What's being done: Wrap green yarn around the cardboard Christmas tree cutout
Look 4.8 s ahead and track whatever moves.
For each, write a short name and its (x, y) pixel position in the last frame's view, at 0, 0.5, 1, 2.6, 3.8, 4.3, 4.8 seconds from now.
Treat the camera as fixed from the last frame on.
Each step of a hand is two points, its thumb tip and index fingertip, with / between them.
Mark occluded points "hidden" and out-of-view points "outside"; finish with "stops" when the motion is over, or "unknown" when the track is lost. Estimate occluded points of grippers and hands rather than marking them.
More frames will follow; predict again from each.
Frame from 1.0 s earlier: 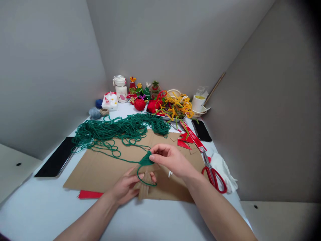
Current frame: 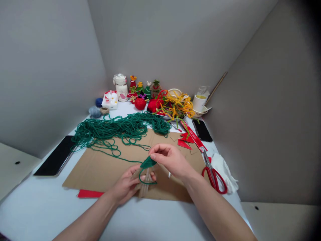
cardboard Christmas tree cutout: (146, 175) (144, 175) (144, 176) (128, 157) (120, 152) (114, 151) (145, 185)
left hand: (146, 177)/(150, 171) (145, 177)/(149, 174) (144, 177)/(149, 172) (130, 157)/(132, 152) (122, 154)/(123, 155) (113, 152)/(121, 154) (143, 183)/(150, 195)
right hand: (150, 155)/(151, 157) (151, 157)/(150, 154) (148, 160)/(150, 158) (155, 146)/(157, 150) (226, 124)/(227, 126) (202, 135)/(201, 138) (164, 182)/(160, 182)

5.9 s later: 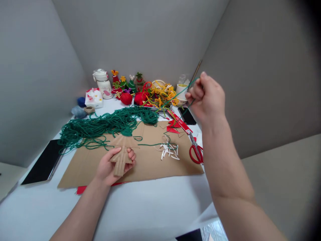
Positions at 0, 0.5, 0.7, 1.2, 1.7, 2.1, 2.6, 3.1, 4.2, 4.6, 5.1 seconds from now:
cardboard Christmas tree cutout: (123, 151) (124, 150) (124, 151) (129, 157) (129, 156) (127, 156) (129, 158) (111, 147) (122, 155) (119, 149) (97, 143)
left hand: (123, 150)/(128, 151) (124, 149)/(130, 152) (123, 149)/(129, 153) (129, 155)/(134, 161) (129, 154)/(135, 159) (128, 154)/(134, 160) (129, 155)/(135, 161) (112, 149)/(119, 148) (119, 153)/(127, 156) (118, 149)/(125, 150) (95, 145)/(102, 142)
right hand: (202, 71)/(197, 84) (215, 11)/(193, 32) (163, 82)/(161, 81) (143, 112)/(147, 118) (164, 82)/(166, 88) (142, 138)/(142, 142) (183, 77)/(180, 88) (139, 128)/(145, 133) (139, 125)/(144, 130) (151, 111)/(152, 117) (163, 133)/(161, 129)

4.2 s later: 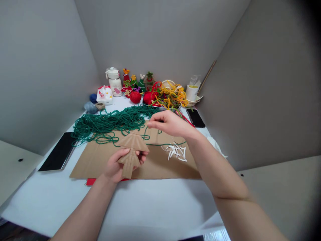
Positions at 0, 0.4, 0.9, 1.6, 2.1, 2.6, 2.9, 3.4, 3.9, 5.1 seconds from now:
cardboard Christmas tree cutout: (132, 151) (129, 145) (109, 138) (134, 151) (135, 150) (141, 152) (139, 150) (132, 143) (145, 155) (144, 163)
left hand: (129, 149)/(136, 153) (128, 146)/(134, 147) (108, 140)/(114, 137) (133, 149)/(140, 152) (135, 148)/(141, 150) (140, 151)/(147, 152) (138, 148)/(144, 148) (133, 142)/(138, 140) (143, 154)/(150, 155) (147, 162)/(150, 161)
right hand: (151, 123)/(154, 129) (162, 111)/(161, 116) (172, 133)/(170, 130) (151, 144)/(150, 146) (162, 132)/(162, 135) (160, 137)/(160, 137) (160, 136)/(160, 136) (158, 137)/(157, 138) (158, 138)/(158, 140) (157, 146)/(157, 145)

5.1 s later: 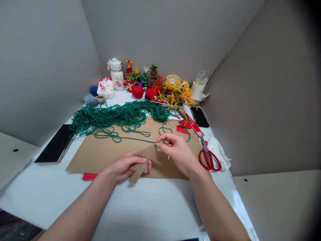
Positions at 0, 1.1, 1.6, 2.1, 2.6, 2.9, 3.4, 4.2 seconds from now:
cardboard Christmas tree cutout: (143, 161) (145, 156) (145, 155) (151, 153) (148, 155) stops
left hand: (146, 161)/(150, 160) (148, 150)/(148, 150) (150, 153)/(150, 144) (152, 154)/(155, 142) (152, 155)/(153, 145) (153, 155)/(153, 145) (151, 155)/(151, 145) (151, 156)/(152, 149)
right hand: (158, 144)/(157, 143) (155, 150)/(154, 151) (158, 146)/(157, 146) (156, 145)/(157, 146) (159, 141)/(157, 141) (159, 146)/(159, 148) (158, 147)/(157, 149) (156, 150)/(156, 153)

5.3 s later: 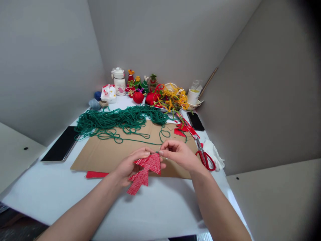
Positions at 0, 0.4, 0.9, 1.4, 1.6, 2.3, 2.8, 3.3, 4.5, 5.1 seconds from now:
cardboard Christmas tree cutout: (145, 170) (144, 178) (145, 179) (147, 173) (147, 173) (147, 177) (147, 176) (147, 175) (147, 180) (147, 174)
left hand: (149, 154)/(154, 155) (150, 160)/(157, 163) (153, 162)/(158, 162) (152, 157)/(156, 155) (152, 157)/(156, 154) (154, 159)/(158, 157) (153, 159)/(158, 157) (153, 159)/(157, 157) (155, 164)/(160, 163) (152, 158)/(156, 156)
right hand: (159, 153)/(162, 154) (160, 158)/(160, 159) (163, 158)/(162, 160) (164, 157)/(163, 159) (165, 156)/(163, 158) (164, 155)/(161, 156) (165, 157)/(162, 159) (165, 158)/(164, 160) (164, 159)/(163, 161) (167, 157)/(163, 157)

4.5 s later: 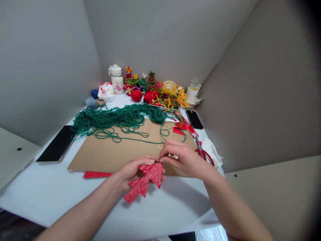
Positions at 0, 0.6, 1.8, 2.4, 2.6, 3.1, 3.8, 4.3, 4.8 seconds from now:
cardboard Christmas tree cutout: (145, 179) (146, 173) (146, 170) (146, 170) (146, 170) (147, 170) (145, 171) (147, 167) (147, 171)
left hand: (154, 163)/(159, 162) (151, 157)/(155, 155) (147, 153)/(151, 151) (147, 152)/(151, 150) (147, 152)/(151, 150) (147, 152)/(150, 150) (155, 158)/(155, 154) (152, 154)/(152, 150) (152, 159)/(154, 154)
right hand: (163, 158)/(162, 160) (166, 156)/(162, 155) (162, 154)/(158, 153) (162, 154)/(157, 153) (162, 154)/(157, 152) (161, 153)/(156, 152) (163, 152)/(159, 153) (161, 155)/(157, 155) (160, 155)/(160, 159)

